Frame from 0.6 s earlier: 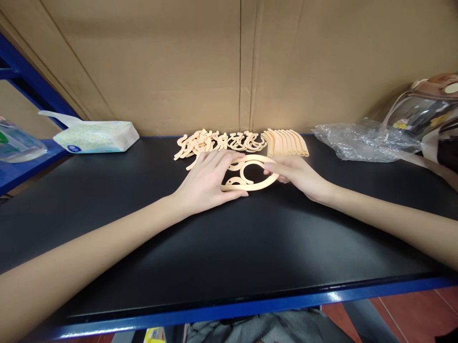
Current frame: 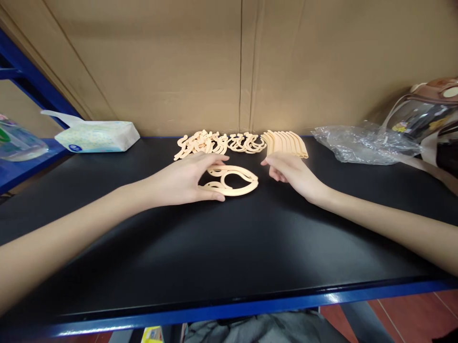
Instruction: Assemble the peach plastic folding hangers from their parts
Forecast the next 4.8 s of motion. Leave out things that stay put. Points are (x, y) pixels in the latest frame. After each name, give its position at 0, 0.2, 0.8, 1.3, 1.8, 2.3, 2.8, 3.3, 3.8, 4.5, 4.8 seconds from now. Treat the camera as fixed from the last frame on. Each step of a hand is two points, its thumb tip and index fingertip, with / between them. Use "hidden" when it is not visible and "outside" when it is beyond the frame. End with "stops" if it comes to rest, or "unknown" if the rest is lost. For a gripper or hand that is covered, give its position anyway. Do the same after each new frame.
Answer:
folded peach hanger: (229, 181) (211, 186) (205, 186) (202, 179) (201, 177) (201, 176) (189, 175) stops
left hand: (227, 198)/(229, 162) (209, 201)/(213, 170) (191, 200)/(197, 173) (188, 188)/(189, 172) (186, 184)/(189, 168) (185, 187)/(189, 166) (205, 185)/(209, 160) (256, 188)/(256, 178) (249, 183)/(248, 182) stops
right hand: (266, 157)/(264, 169) (264, 162)/(263, 171) (262, 165)/(262, 173) (263, 166)/(262, 175) (261, 168)/(262, 176) (261, 168)/(262, 176) (260, 169)/(261, 176) (293, 128)/(291, 133) (276, 133)/(283, 126) (286, 140)/(295, 142) (286, 141)/(293, 136)

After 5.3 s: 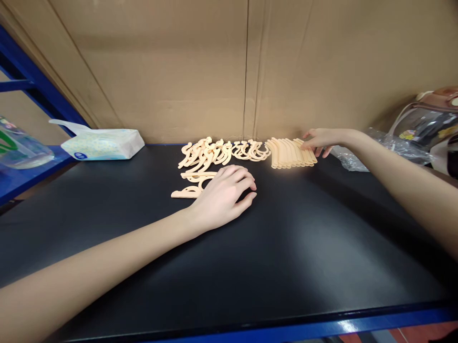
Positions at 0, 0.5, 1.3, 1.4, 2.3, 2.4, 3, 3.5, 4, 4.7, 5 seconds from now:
long peach hanger arm: (308, 153) (303, 138) (271, 203) (271, 205) (272, 212) (272, 213) (276, 215) stops
long peach hanger arm: (311, 152) (308, 138) (271, 198) (271, 199) (271, 206) stops
left hand: (255, 194)/(254, 193) (251, 187)/(251, 171) (256, 211)/(250, 203) (256, 212)/(252, 203) (218, 158)/(212, 166) (205, 151)/(200, 158) (199, 157)/(190, 157) (236, 176)/(230, 167) (248, 193)/(245, 184) (249, 197)/(245, 185) (249, 198)/(244, 186)
right hand: (301, 152)/(299, 145) (298, 138)/(308, 141) (274, 205)/(269, 206) (274, 208)/(269, 207) (273, 215)/(269, 211) (270, 215)/(267, 210) (274, 183)/(272, 183) (272, 160)/(271, 160) (258, 158)/(262, 159) (259, 155)/(264, 158) (266, 167)/(276, 167)

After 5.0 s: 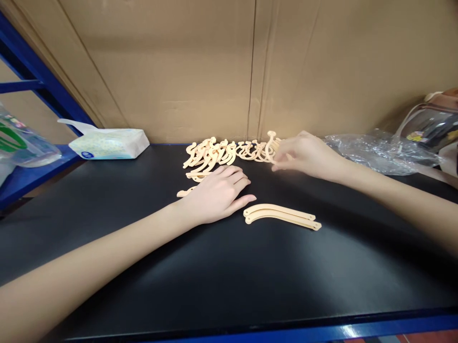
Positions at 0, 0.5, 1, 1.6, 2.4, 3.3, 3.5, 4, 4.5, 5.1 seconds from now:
peach hanger hook: (268, 148) (298, 187) (295, 187) (290, 191) stops
S-shaped peach hanger piece: hidden hidden hidden hidden (198, 151) (208, 140) (241, 145) (266, 184) stops
left hand: (255, 198)/(250, 186) (256, 198)/(250, 187) (268, 221)/(279, 217) (271, 221)/(279, 215) (206, 160)/(193, 161) (210, 150)/(202, 156) (236, 163)/(227, 166) (257, 196)/(248, 195) (256, 193)/(249, 194) (230, 168)/(223, 171)
right hand: (272, 167)/(282, 167) (309, 204)/(319, 202) (305, 203)/(309, 201) (303, 202)/(306, 204) (305, 197)/(303, 199) stops

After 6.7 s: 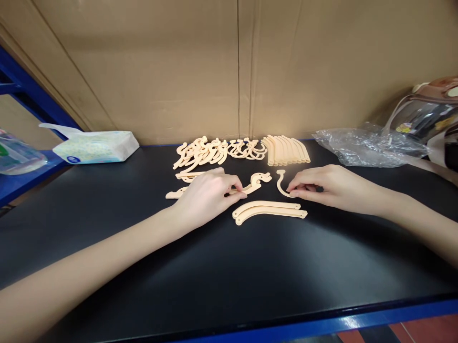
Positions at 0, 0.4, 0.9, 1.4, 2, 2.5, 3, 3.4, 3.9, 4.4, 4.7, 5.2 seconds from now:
long peach hanger arm: (270, 211) (270, 211) (270, 211) (270, 211) (270, 211) (270, 212) (278, 221) (263, 212) (211, 212) (227, 205) (212, 178) (207, 173)
peach hanger hook: (279, 188) (279, 188) (279, 188) (279, 189) (281, 191) (283, 182) (287, 168) (292, 164) stops
left hand: (246, 194)/(240, 193) (244, 191)/(237, 191) (244, 189)/(231, 189) (243, 212)/(237, 210) (249, 229)/(238, 224) (248, 227)/(238, 224) (249, 225)/(241, 224) (240, 187)/(236, 188) (232, 173)/(236, 175) (247, 206)/(238, 195) (227, 184)/(201, 196) unknown
right hand: (292, 194)/(292, 196) (291, 195)/(291, 196) (291, 193)/(290, 194) (292, 179)/(278, 175) (291, 178)/(287, 181) (285, 181)/(285, 188) (284, 173)/(292, 186) (288, 173)/(292, 181) (289, 175)/(293, 177) stops

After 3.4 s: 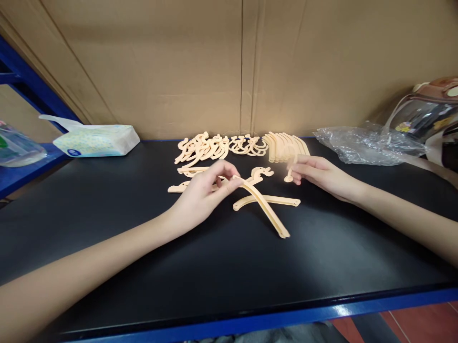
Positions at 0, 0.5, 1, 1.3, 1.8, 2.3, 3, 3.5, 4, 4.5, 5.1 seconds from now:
folded peach hanger: (187, 178) (187, 178) (187, 178) (190, 177) (195, 176) (200, 175) (188, 174) stops
long peach hanger arm: (265, 206) (213, 205) (228, 199) (214, 172) (209, 167) (204, 162) (243, 180) (248, 192) (216, 161) (233, 176) (243, 182)
peach hanger hook: (293, 159) (296, 160) (296, 161) (296, 161) (296, 161) (296, 162) (278, 154) (275, 157) (278, 155) (275, 154) (273, 155)
left hand: (243, 180)/(239, 182) (235, 166)/(239, 169) (250, 199)/(240, 189) (229, 177)/(204, 189) unknown
right hand: (289, 168)/(293, 176) (291, 170)/(294, 172) (292, 171)/(291, 171) (292, 170)/(290, 172) (292, 171)/(293, 173) (291, 170)/(285, 170) (273, 161)/(267, 153) (271, 167)/(263, 156) (273, 163)/(267, 155) (272, 162)/(266, 149) (268, 166)/(263, 149)

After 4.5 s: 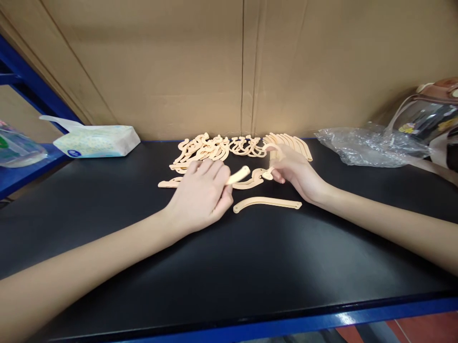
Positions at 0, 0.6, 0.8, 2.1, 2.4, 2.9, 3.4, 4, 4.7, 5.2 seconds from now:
long peach hanger arm: (233, 178) (243, 184) (243, 185) (243, 187) stops
left hand: (229, 184)/(225, 187) (239, 189)/(243, 183) (238, 191)/(244, 186) (231, 190)/(253, 179) stops
right hand: (273, 164)/(266, 151) (269, 168)/(263, 150) (269, 168)/(262, 151) (262, 173)/(253, 155) (261, 172)/(251, 155) (262, 172)/(260, 171) (264, 172)/(254, 144) (265, 172)/(254, 146) (265, 172)/(254, 148) (263, 173)/(253, 151)

